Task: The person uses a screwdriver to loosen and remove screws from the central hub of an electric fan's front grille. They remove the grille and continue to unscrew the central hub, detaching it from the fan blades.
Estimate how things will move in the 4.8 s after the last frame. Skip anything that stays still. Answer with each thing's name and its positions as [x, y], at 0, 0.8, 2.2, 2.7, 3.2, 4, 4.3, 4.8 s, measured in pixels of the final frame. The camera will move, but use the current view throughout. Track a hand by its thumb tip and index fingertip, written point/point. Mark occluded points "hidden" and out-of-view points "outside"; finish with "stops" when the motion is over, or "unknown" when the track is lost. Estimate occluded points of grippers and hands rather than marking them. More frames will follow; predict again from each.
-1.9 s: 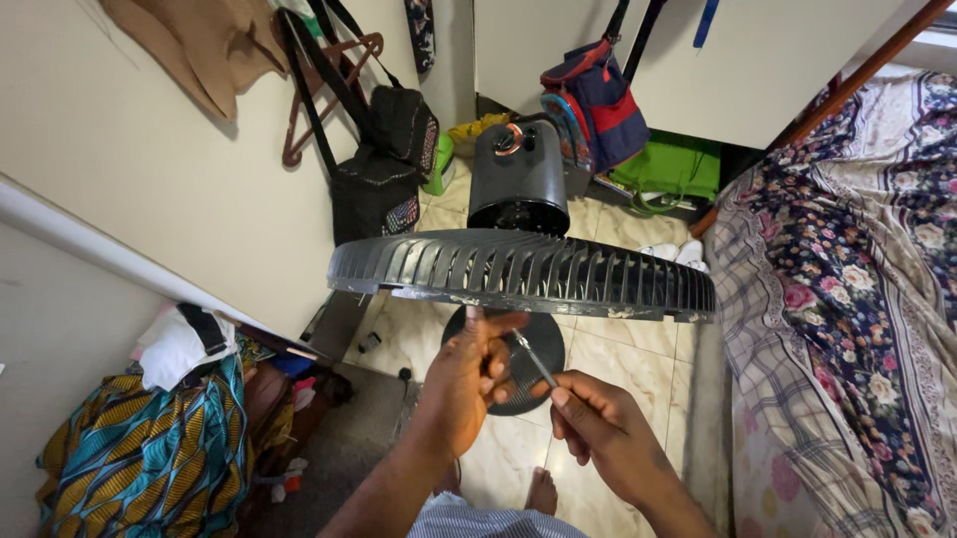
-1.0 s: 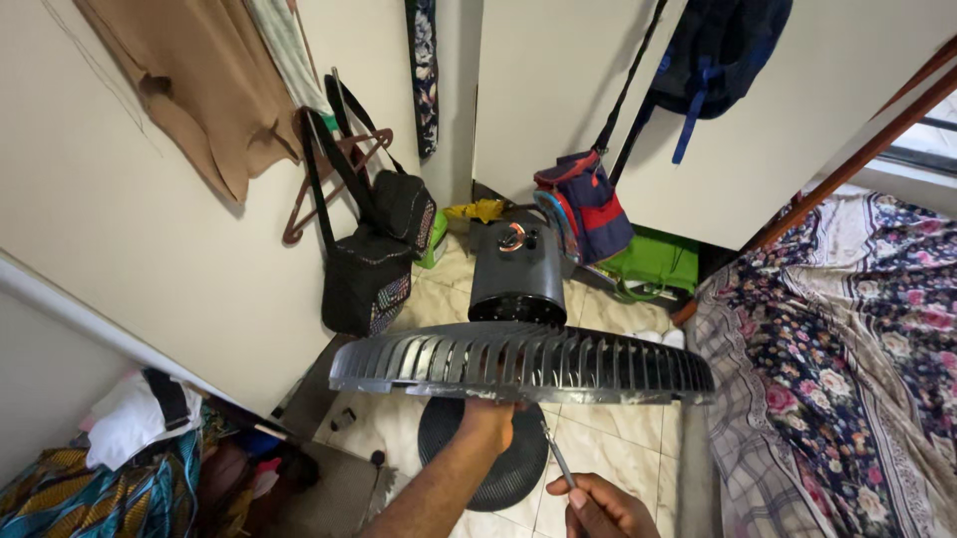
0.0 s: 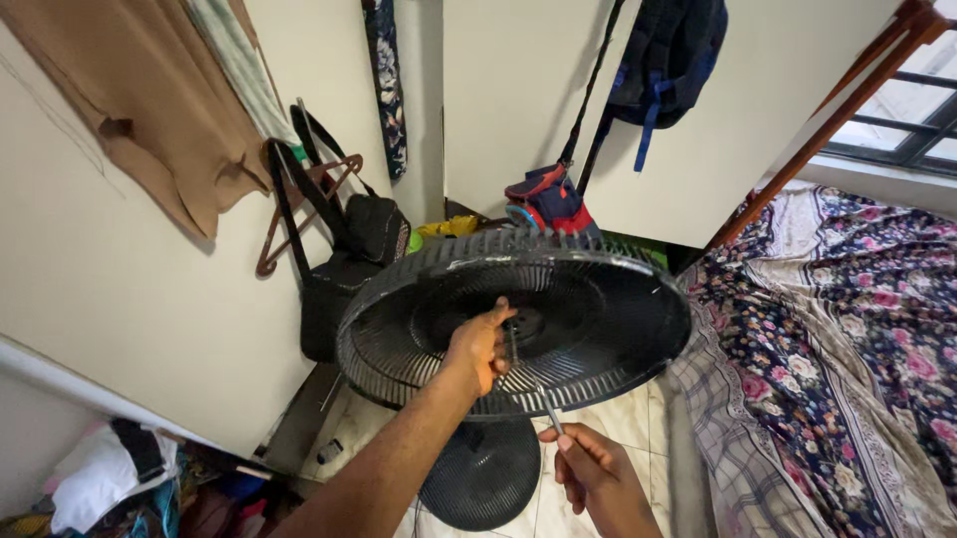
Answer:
purple-handled screwdriver: [559, 429] [550, 420] [440, 505] [418, 510] [431, 478] [466, 448] [465, 448] [485, 406]
black pedestal fan with grille: [519, 320] [521, 322] [491, 278] stops
left hand: [503, 302]/[517, 309] [504, 317]/[514, 325] [367, 449]/[394, 449] [351, 459]/[375, 457] [388, 433]/[402, 436] [439, 412]/[450, 410] [441, 406]/[455, 403] [448, 380]/[462, 379]
right hand: [562, 434]/[543, 442] [556, 429]/[537, 437] [439, 502]/[409, 505] [410, 503]/[398, 496] [427, 471]/[415, 464] [460, 444]/[452, 426] [466, 450]/[457, 424] [483, 416]/[485, 383]

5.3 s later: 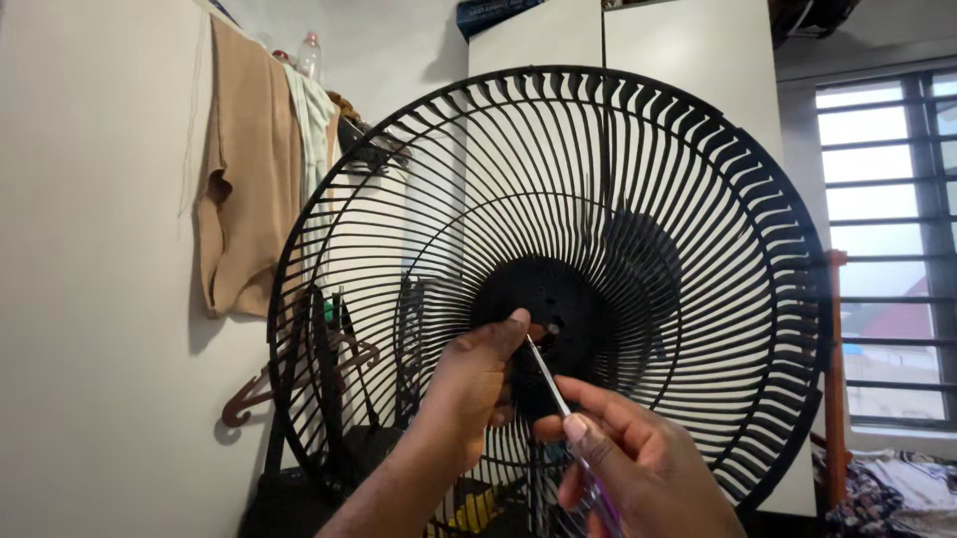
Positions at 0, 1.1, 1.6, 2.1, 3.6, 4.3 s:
purple-handled screwdriver: [577, 433] [599, 419] [632, 361] [634, 341] [631, 321] [617, 308]
black pedestal fan with grille: [547, 326] [547, 326] [549, 300] [553, 289] [545, 284] [543, 281]
small metal screw: hidden [550, 327] [579, 273] [577, 258] [568, 242] [556, 231]
left hand: [519, 319]/[541, 343] [527, 312]/[509, 307] [535, 294]/[513, 271] [540, 284]/[548, 233] [536, 264]/[523, 214] [538, 261]/[518, 218]
right hand: [576, 425]/[564, 394] [609, 419]/[596, 393] [641, 355]/[626, 331] [638, 335]/[623, 313] [629, 313]/[623, 293] [604, 290]/[597, 281]

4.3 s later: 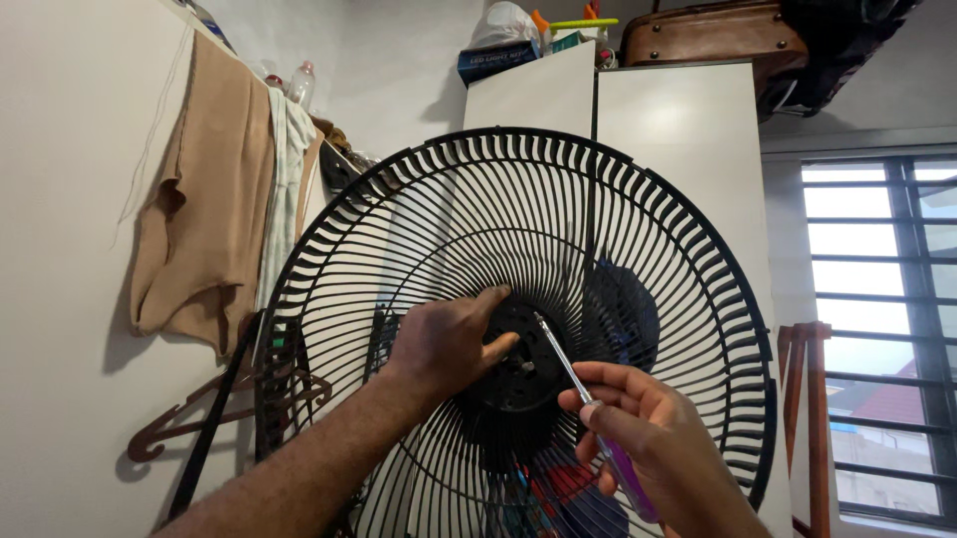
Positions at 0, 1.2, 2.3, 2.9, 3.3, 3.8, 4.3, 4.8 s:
left hand: [515, 343]/[501, 293] [514, 348]/[497, 293] [512, 355]/[501, 300] [519, 359]/[509, 303] [520, 356]/[511, 300] [524, 347]/[518, 289] stops

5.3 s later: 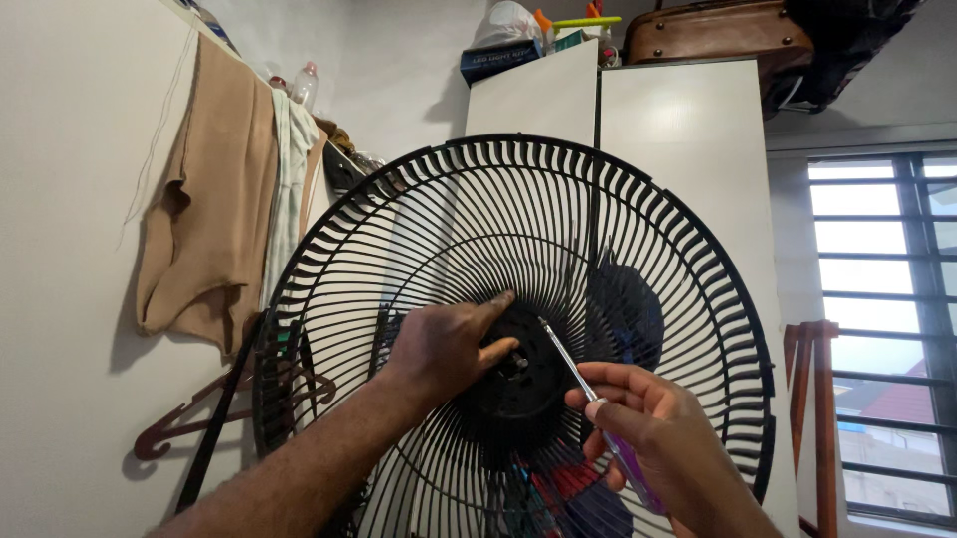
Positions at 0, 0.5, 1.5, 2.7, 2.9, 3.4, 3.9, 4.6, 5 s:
purple-handled screwdriver: [600, 412] [599, 413] [596, 407] [589, 389] [592, 370] [573, 313] [562, 291] [552, 298] [550, 307]
right hand: [591, 399]/[583, 380] [588, 396]/[580, 380] [586, 394]/[576, 377] [578, 375]/[570, 361] [574, 355]/[567, 349] [575, 325]/[568, 309] [537, 307]/[543, 259] [550, 294]/[563, 266] [541, 298]/[551, 272]

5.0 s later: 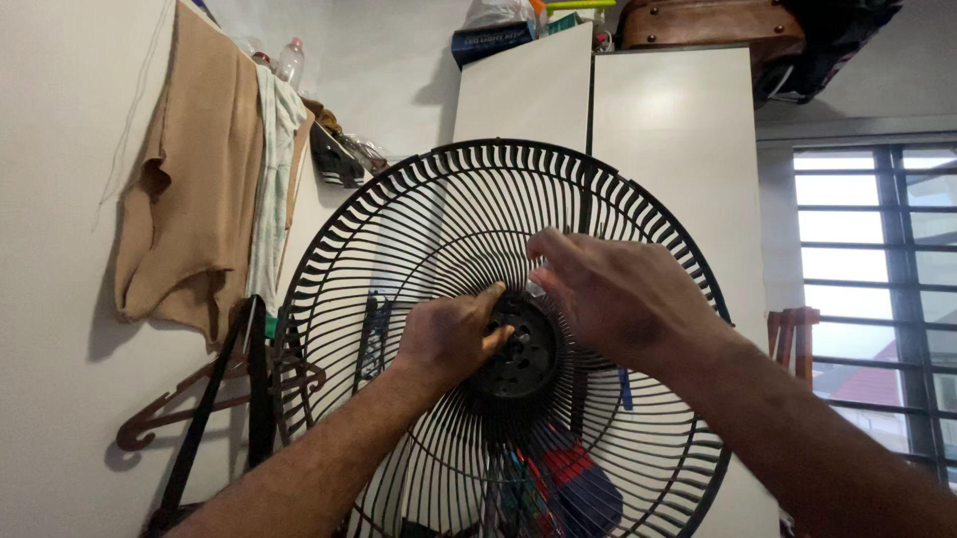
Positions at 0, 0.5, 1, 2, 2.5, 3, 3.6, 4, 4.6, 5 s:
purple-handled screwdriver: [537, 287] [538, 272] [535, 270] [536, 277] [535, 276] [534, 279] [533, 268] [535, 266] [529, 271] [525, 282]
right hand: [528, 278]/[537, 253] [523, 240]/[534, 224] [534, 248]/[561, 255] [534, 265]/[568, 263] [527, 253]/[568, 257] [520, 251]/[576, 260] [513, 233]/[520, 189] [516, 258]/[543, 228] [523, 241]/[542, 252] [517, 262]/[542, 276]

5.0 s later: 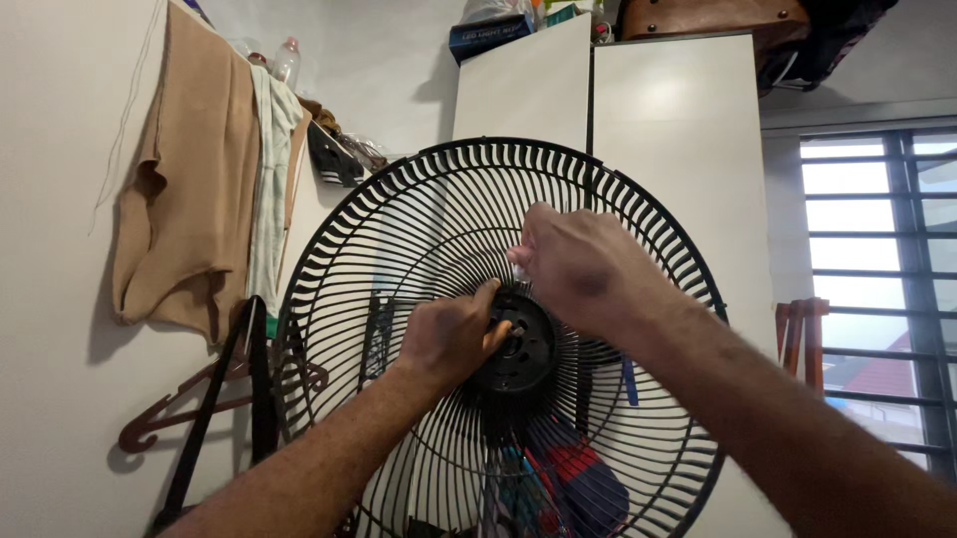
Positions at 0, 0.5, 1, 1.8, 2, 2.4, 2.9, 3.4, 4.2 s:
purple-handled screwdriver: [520, 269] [527, 250] [585, 260] [534, 402] [539, 401] [528, 405] [527, 404] [492, 484] outside
left hand: [508, 327]/[493, 285] [510, 329]/[494, 284] [506, 335]/[496, 281] [491, 356]/[509, 309] [494, 365]/[507, 335] [499, 360]/[502, 342] [491, 365]/[502, 331] [409, 431]/[424, 409] outside
right hand: [512, 249]/[537, 263] [497, 253]/[531, 264] [551, 257]/[579, 277] [533, 417]/[533, 404] [525, 415]/[525, 402] [516, 414]/[518, 402] [516, 414]/[511, 395] [458, 497]/[463, 478] outside

